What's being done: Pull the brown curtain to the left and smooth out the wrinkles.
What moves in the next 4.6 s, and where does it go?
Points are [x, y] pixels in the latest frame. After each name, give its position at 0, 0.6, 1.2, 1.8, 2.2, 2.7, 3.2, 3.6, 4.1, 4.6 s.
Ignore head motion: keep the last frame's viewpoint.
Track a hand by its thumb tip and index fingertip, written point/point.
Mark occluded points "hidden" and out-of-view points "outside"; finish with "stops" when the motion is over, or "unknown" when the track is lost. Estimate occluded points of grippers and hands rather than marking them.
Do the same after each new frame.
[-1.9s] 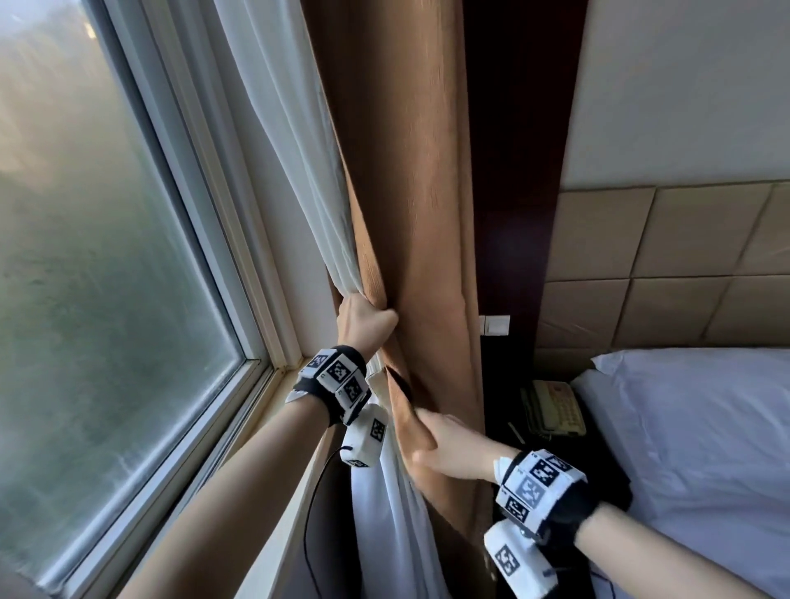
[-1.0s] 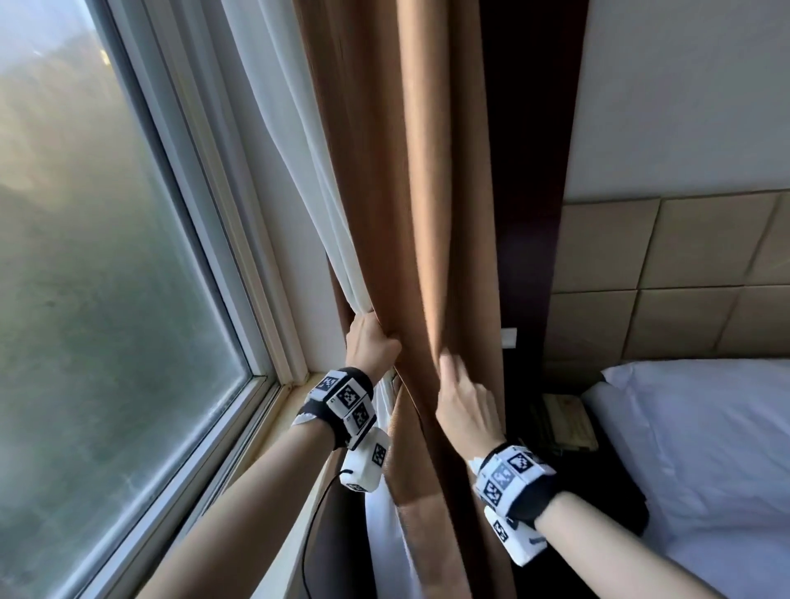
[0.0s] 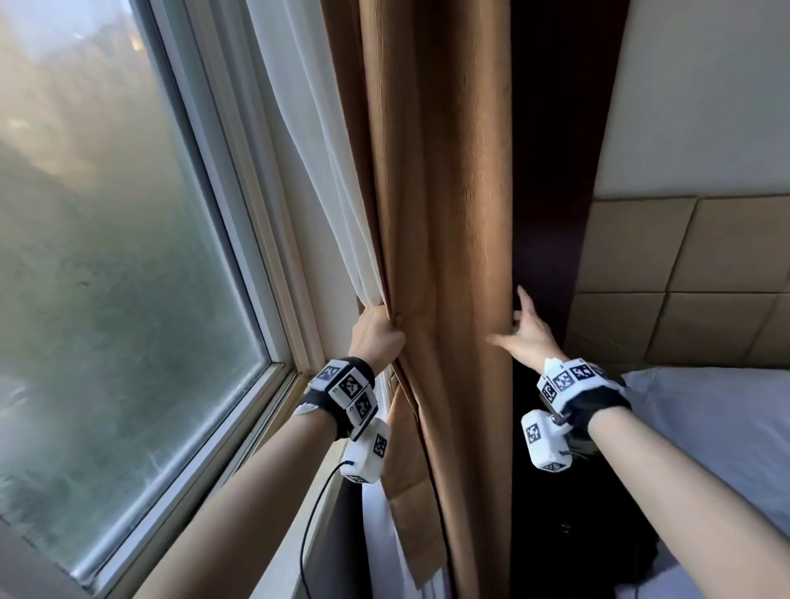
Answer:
brown curtain: [447, 266] [435, 259] [422, 267] [415, 285] [419, 274] [406, 276] [399, 279] [416, 284] [427, 277] [406, 275]
white sheer curtain: [339, 198] [347, 189] [328, 204] [315, 220] [331, 210] [312, 215] [308, 226] [304, 227] [337, 219] [302, 223]
left hand: [391, 328]/[396, 327] [400, 329]/[407, 332] [378, 341]/[386, 329] [363, 340]/[373, 327] [400, 338]/[393, 332] [371, 322]/[368, 320] [360, 329]/[362, 319] [354, 328]/[359, 318] [425, 295]/[402, 307] [360, 337]/[363, 330]
right hand: [483, 337]/[520, 290] [441, 374]/[435, 362] [453, 358]/[434, 343] [472, 339]/[480, 346] [405, 385]/[404, 370] [402, 363]/[399, 366] [440, 336]/[427, 329] [490, 370]/[484, 377] [405, 391]/[412, 405] [468, 336]/[459, 338]

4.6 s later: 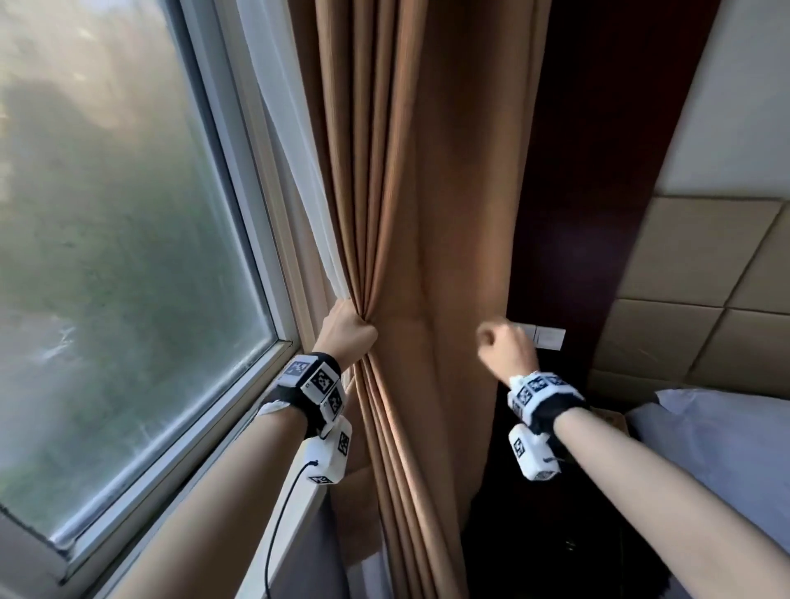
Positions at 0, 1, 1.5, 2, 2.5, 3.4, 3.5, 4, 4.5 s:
brown curtain: [423, 266] [442, 266] [440, 272] [434, 284] [448, 281] [410, 273] [404, 271] [396, 264] [395, 275]
white sheer curtain: [311, 198] [341, 189] [325, 195] [326, 213] [335, 200] [303, 196] [291, 197] [288, 206] [296, 216]
left hand: [365, 330]/[369, 322] [408, 337]/[403, 330] [374, 332]/[377, 316] [372, 326]/[373, 313] [383, 330]/[391, 313] [364, 318]/[356, 309] [348, 313]/[342, 308] stops
right hand: [486, 340]/[476, 340] [427, 389]/[431, 372] [414, 397]/[398, 369] [488, 324]/[518, 281] [504, 391]/[517, 358] [437, 389]/[430, 380] [471, 371]/[460, 358] [442, 303]/[492, 272] [467, 338]/[476, 341]

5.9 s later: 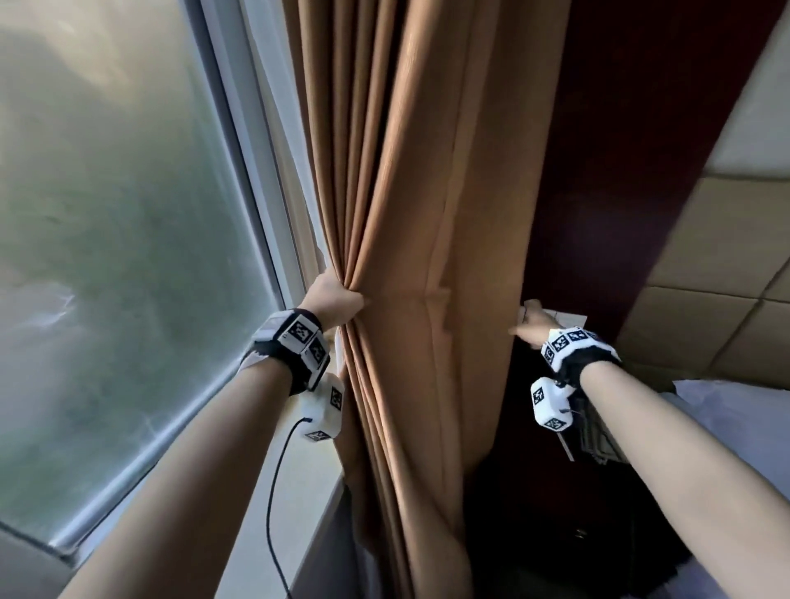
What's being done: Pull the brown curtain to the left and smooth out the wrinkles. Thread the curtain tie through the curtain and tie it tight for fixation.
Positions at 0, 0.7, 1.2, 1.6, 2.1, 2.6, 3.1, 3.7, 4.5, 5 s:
brown curtain: [426, 259] [403, 246] [435, 225] [444, 231] [423, 255] [460, 248] [477, 231] [459, 248] [448, 239] [451, 239]
white sheer curtain: [304, 173] [298, 181] [342, 154] [339, 150] [301, 133] [314, 174] [398, 144] [388, 149] stops
brown fabric curtain tie: [354, 475] [354, 475] [354, 475] [354, 475] [354, 475] [354, 475] [354, 475] [354, 475] [434, 412] [474, 409]
left hand: [367, 297]/[351, 269] [351, 277]/[341, 259] [425, 289]/[401, 277] [392, 323]/[392, 301] [374, 317]/[366, 277] [375, 302]/[362, 278] [462, 325]/[455, 312] [443, 314]/[424, 302] [431, 308]/[420, 290] [432, 312]/[425, 296]
right hand: [507, 336]/[516, 313] [477, 315]/[487, 303] [414, 397]/[426, 372] [398, 409]/[403, 365] [513, 293]/[545, 275] [567, 313]/[568, 317] [445, 383]/[455, 361] [447, 408]/[458, 396] [456, 420]/[449, 429] [456, 424]/[465, 416]

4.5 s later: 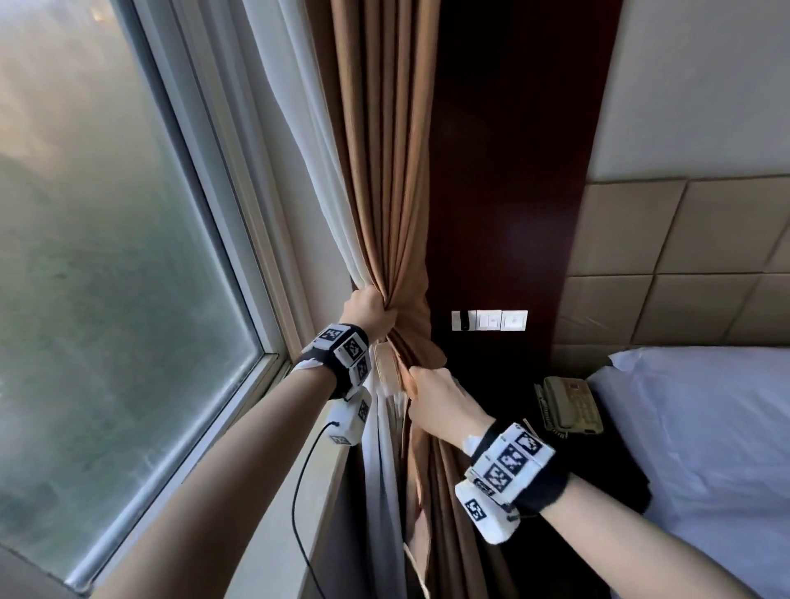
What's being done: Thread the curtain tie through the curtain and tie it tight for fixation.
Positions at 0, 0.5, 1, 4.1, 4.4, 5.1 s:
brown curtain: [395, 253] [397, 252] [394, 243] [413, 229] [411, 233] [406, 233]
white sheer curtain: [331, 191] [332, 191] [338, 187] [344, 185] [351, 190] [352, 188]
brown fabric curtain tie: [410, 414] [441, 404] [423, 425] [436, 326] [431, 315] [414, 319]
left hand: [390, 309]/[379, 298] [391, 312]/[384, 302] [393, 310]/[385, 299] [424, 293]/[407, 254] [420, 289]/[409, 265] [411, 282]/[394, 264]
right hand: [423, 392]/[419, 399] [422, 392]/[430, 391] [395, 371]/[405, 381] [461, 239]/[448, 237] [391, 355]/[401, 348] [386, 367]/[384, 380]

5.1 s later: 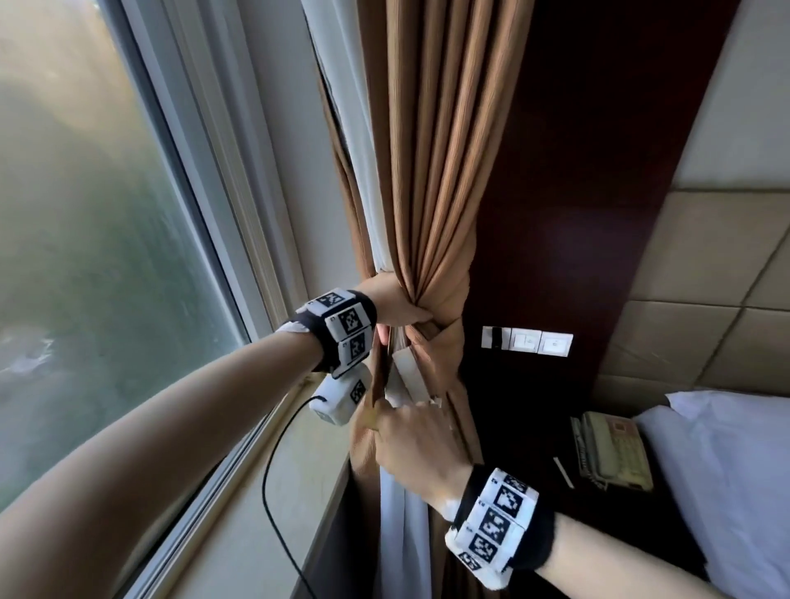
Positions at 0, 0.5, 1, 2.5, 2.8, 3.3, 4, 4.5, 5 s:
white sheer curtain: [367, 185] [367, 200] [368, 197] [364, 198] [360, 199] [362, 200] [359, 201] [360, 199] [361, 189]
brown fabric curtain tie: [432, 358] [434, 360] [435, 358] [408, 368] [398, 370] [405, 370] stops
left hand: [432, 310]/[414, 283] [425, 311]/[417, 284] [428, 312]/[420, 290] [427, 312]/[415, 292] [420, 312]/[410, 294] [422, 311]/[412, 290] [421, 310]/[414, 291] [423, 311]/[417, 297] [436, 312]/[423, 296]
right hand: [387, 428]/[383, 442] [419, 433]/[398, 373] [392, 396]/[388, 390] [406, 361]/[412, 377] [395, 348]/[418, 380] [393, 393]/[405, 408] [417, 382]/[443, 408] [405, 374]/[410, 361] [403, 364]/[418, 355]

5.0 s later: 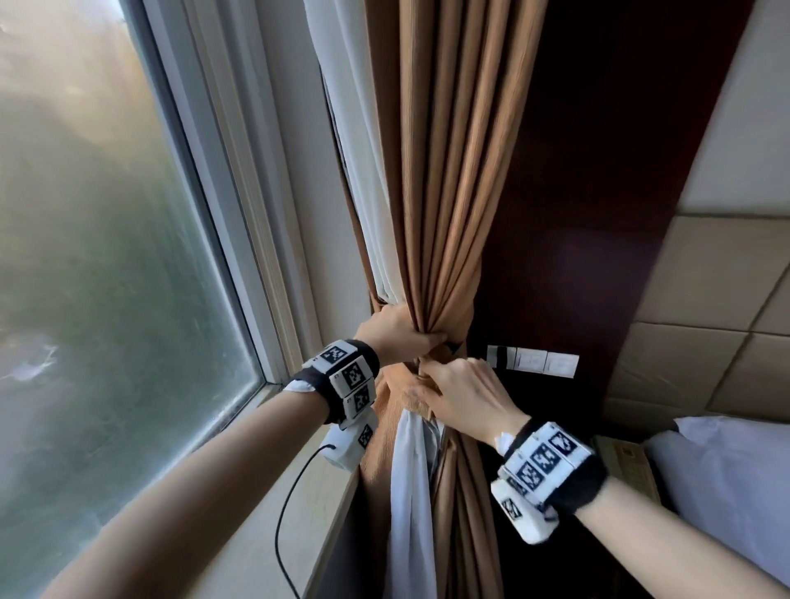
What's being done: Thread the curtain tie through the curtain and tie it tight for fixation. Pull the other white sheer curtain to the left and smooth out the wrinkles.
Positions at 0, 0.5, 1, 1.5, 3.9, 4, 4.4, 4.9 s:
brown curtain: [438, 266] [454, 264] [454, 259] [470, 259] hidden hidden hidden hidden
brown fabric curtain tie: [410, 385] [426, 385] [426, 385] [426, 385] hidden hidden hidden hidden
left hand: [444, 332]/[431, 316] [393, 366]/[397, 316] [417, 433]/[399, 393] [420, 454]/[418, 440] unknown
right hand: [410, 384]/[425, 375] [454, 399]/[480, 380] [437, 473]/[452, 439] [455, 479]/[459, 468] unknown

